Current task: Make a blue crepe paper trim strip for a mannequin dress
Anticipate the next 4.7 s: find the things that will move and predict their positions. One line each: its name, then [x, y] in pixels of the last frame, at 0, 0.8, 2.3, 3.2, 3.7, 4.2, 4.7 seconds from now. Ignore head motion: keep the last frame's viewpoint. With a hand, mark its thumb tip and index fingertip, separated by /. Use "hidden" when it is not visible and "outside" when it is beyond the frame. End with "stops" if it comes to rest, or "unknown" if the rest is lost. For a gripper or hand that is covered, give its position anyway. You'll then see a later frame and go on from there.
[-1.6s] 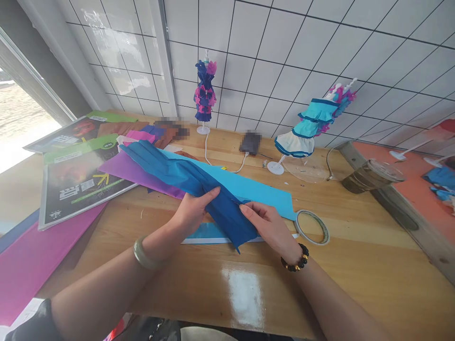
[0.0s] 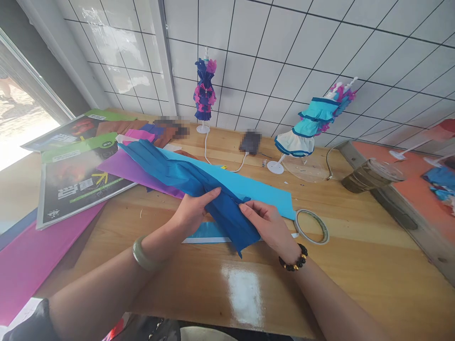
left hand: [221, 188]/[220, 179] [221, 193]/[219, 180] [226, 202]/[224, 182] [224, 197]/[223, 180] [218, 188]/[220, 183] [221, 191]/[220, 179] [227, 199]/[223, 181]

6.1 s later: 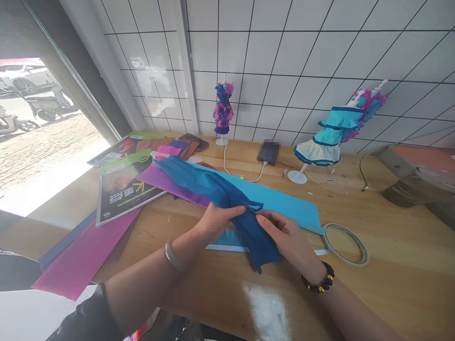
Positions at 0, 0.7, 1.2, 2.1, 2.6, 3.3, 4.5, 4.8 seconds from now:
dark blue crepe paper sheet: [219, 191] [217, 188] [224, 195] [236, 214] [236, 213] [235, 221] [231, 237] [234, 247]
yellow and black thread snips: [259, 214] [281, 238] [285, 210] [285, 223] [273, 216] [280, 224] stops
left hand: [246, 207]/[244, 194] [239, 198]/[237, 182] [249, 212]/[250, 196] [202, 174]/[211, 175] [205, 179]/[208, 178] [180, 164]/[160, 148] [233, 218]/[227, 224] [250, 228]/[242, 230]
right hand: [258, 216]/[255, 223] [267, 247]/[267, 248] [272, 214]/[270, 215] [276, 235]/[281, 239] [261, 226]/[264, 226] [271, 235]/[270, 233] [274, 228]/[269, 228] [273, 228]/[268, 231]

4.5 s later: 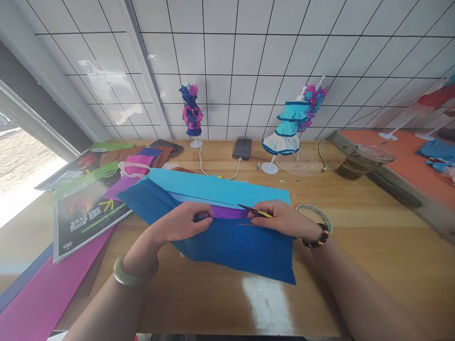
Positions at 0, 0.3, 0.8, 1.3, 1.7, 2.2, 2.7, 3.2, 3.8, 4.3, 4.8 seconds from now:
dark blue crepe paper sheet: [213, 239] [217, 248] [216, 235] [214, 236] [213, 239] [211, 241] [211, 242] [213, 245] [212, 247] stops
yellow and black thread snips: [257, 211] [258, 214] [271, 192] [258, 218] [254, 218] [255, 219] [251, 222] [251, 222] [251, 223] [248, 226] [247, 227]
left hand: [212, 220]/[208, 227] [229, 226]/[224, 229] [224, 213]/[217, 226] [224, 213]/[221, 224] [226, 217]/[223, 228] [224, 219]/[225, 226] [224, 220]/[225, 227] [228, 223]/[231, 218] [229, 223]/[230, 226] [230, 227]/[232, 227] [228, 227]/[235, 219]
right hand: [252, 221]/[249, 222] [251, 221]/[248, 225] [262, 195]/[262, 195] [250, 223]/[254, 223] [249, 222]/[249, 219] [248, 228]/[248, 220] [244, 229]/[249, 225] [243, 229]/[249, 224] [244, 230]/[251, 225] [240, 233]/[248, 229] [240, 232]/[250, 231]

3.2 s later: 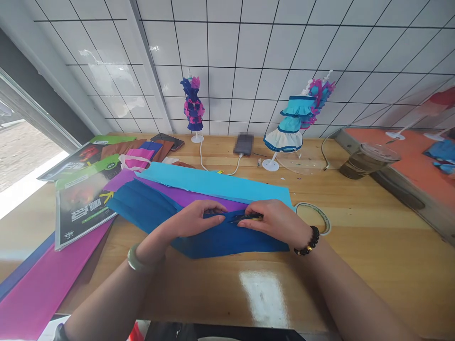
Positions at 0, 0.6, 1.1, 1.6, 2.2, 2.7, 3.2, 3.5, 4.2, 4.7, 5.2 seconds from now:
left hand: [225, 218]/[229, 213] [226, 218]/[227, 220] [228, 221]/[229, 222] [225, 222]/[232, 214] [222, 219]/[230, 211] [219, 216]/[227, 206] [219, 215]/[227, 204] [223, 217]/[231, 203] [224, 216]/[232, 195] stops

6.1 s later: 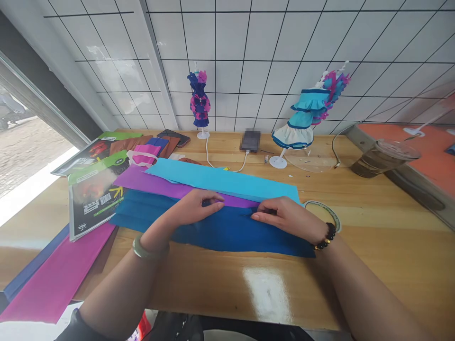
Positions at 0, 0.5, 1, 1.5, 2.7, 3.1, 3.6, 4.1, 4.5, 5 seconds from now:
dark blue crepe paper sheet: [212, 231] [212, 234] [211, 237] [211, 238] stops
yellow and black thread snips: [262, 211] [261, 210] [257, 214] [251, 216] stops
left hand: [224, 206]/[227, 204] [219, 208]/[213, 216] [223, 211]/[219, 218] [225, 214]/[221, 219] [225, 213]/[223, 215] [228, 215]/[225, 216] [228, 217]/[228, 217] [228, 217]/[228, 217] [228, 216]/[226, 218] [226, 213]/[223, 216]
right hand: [253, 216]/[258, 222] [252, 215]/[257, 217] [248, 219]/[252, 220] [244, 220]/[248, 220] [241, 221]/[246, 221] [239, 222]/[246, 223] [238, 224]/[245, 224] [238, 223]/[247, 225] [238, 223]/[247, 226] [242, 225]/[246, 223]

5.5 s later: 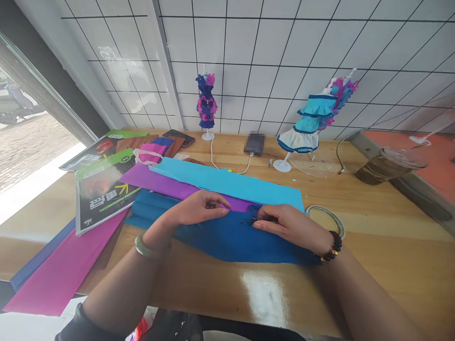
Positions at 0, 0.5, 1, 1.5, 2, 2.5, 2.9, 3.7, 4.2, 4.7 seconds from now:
dark blue crepe paper sheet: [215, 238] [213, 246] [211, 248] [211, 247] [210, 247] [210, 248] [210, 249] [210, 249] [212, 245] [212, 241]
yellow and black thread snips: [262, 220] [263, 218] [259, 220] [258, 218] [255, 220] [253, 221] [253, 222] [252, 221] [258, 217] [260, 215]
left hand: [229, 213]/[231, 211] [227, 223]/[227, 221] [230, 219]/[227, 225] [228, 218]/[224, 224] [229, 218]/[227, 221] [230, 222]/[229, 222] [230, 221]/[229, 222] [229, 221]/[229, 223] [226, 217]/[224, 220] [222, 216]/[220, 220]
right hand: [254, 224]/[260, 228] [254, 223]/[262, 227] [249, 225]/[259, 227] [249, 222]/[256, 225] [245, 225]/[255, 228] [242, 228]/[256, 230] [242, 228]/[258, 230] [241, 227]/[258, 231] [248, 223]/[264, 228] [250, 219]/[257, 224]

